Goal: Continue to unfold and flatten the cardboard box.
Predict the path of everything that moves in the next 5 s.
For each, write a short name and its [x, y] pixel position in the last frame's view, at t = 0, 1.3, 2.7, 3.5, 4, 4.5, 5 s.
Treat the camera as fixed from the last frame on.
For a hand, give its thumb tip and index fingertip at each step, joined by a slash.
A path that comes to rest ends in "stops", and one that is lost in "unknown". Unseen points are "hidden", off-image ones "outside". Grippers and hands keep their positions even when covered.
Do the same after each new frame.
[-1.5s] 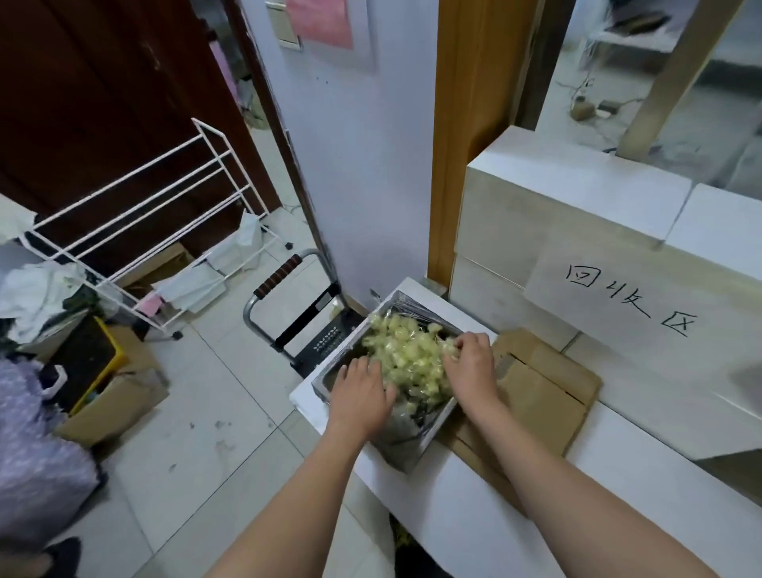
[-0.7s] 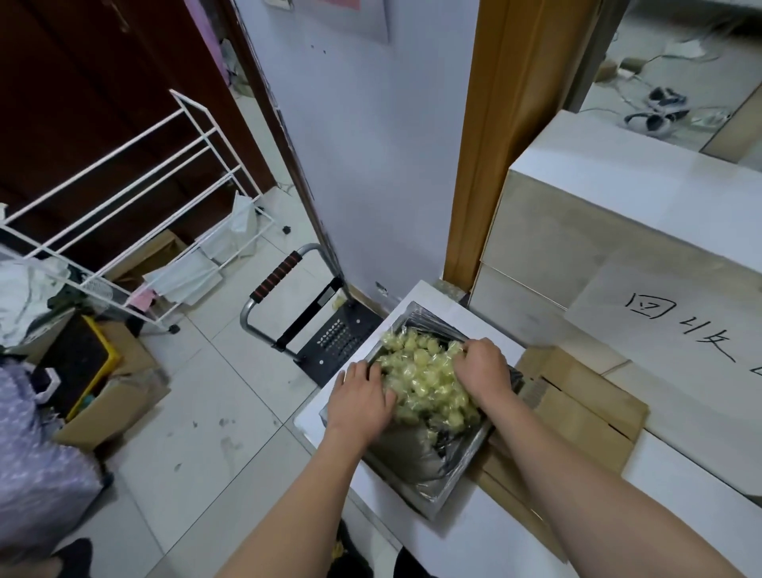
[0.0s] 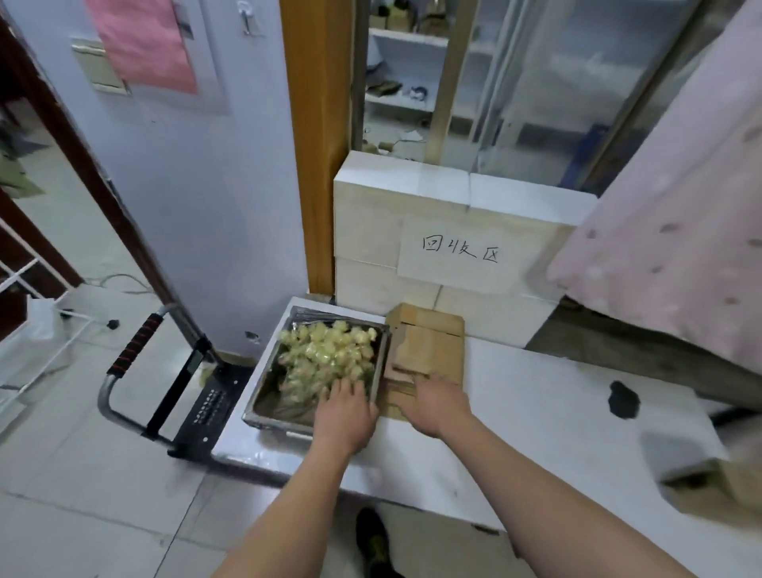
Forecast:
small brown cardboard box: [719, 491] [719, 491] [691, 455] [678, 475] [684, 486] [707, 495] [704, 491]
left hand: [371, 401]/[358, 386] [706, 502]/[671, 470] [692, 439]/[668, 448] [707, 456]/[687, 464] [707, 466]/[705, 489] [726, 494]/[683, 449] [728, 475]/[708, 470]
right hand: [403, 400]/[417, 380] [748, 523]/[757, 512] [724, 465]/[731, 429] [736, 458]/[729, 458] outside/[749, 491] [761, 470]/outside [759, 489]/outside

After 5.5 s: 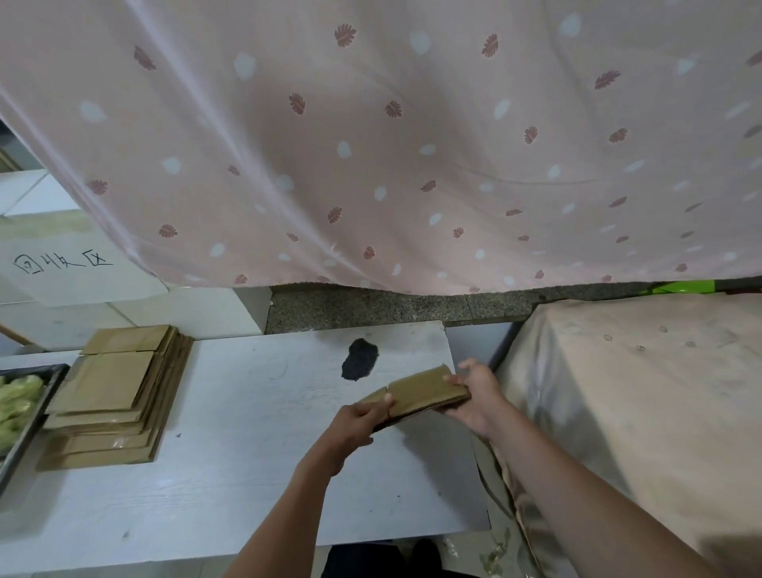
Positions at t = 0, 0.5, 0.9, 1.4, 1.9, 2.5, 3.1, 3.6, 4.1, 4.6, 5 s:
small brown cardboard box: [417, 394] [413, 393] [398, 413] [398, 425] [397, 422] [394, 428] [372, 429] [304, 462] [133, 478] [4, 459] [23, 397]
left hand: [394, 395]/[395, 401] [385, 414]/[335, 414] [378, 427]/[361, 413] [375, 448]/[373, 411] [392, 442]/[380, 417] [377, 443]/[353, 429] [345, 433]/[327, 434] [271, 481]/[253, 487] [86, 503]/[73, 507] outside outside
right hand: [449, 371]/[443, 374] [435, 409]/[443, 404] [432, 416]/[442, 415] [422, 454]/[434, 417] [402, 441]/[412, 409] [410, 434]/[434, 426] [390, 416]/[396, 409] [327, 434]/[333, 427] [164, 445]/[175, 436] [40, 430]/[48, 424] [54, 383]/[60, 377]

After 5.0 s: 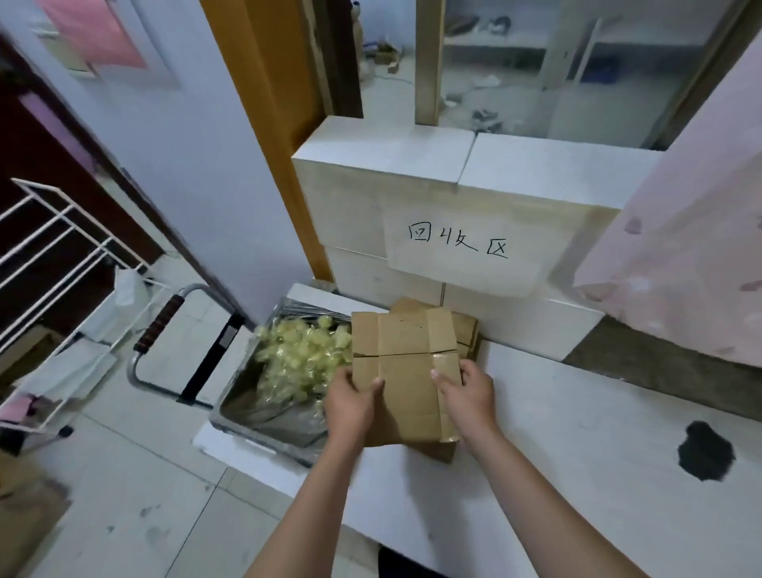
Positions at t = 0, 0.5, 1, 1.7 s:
small brown cardboard box: [406, 375] [423, 347] stops
left hand: [382, 378]/[364, 372] [406, 338]/[389, 330] [402, 345]/[412, 318] [417, 350]/[416, 326]
right hand: [433, 371]/[440, 368] [446, 346]/[456, 352] [453, 353]/[464, 357] [432, 349]/[455, 333]

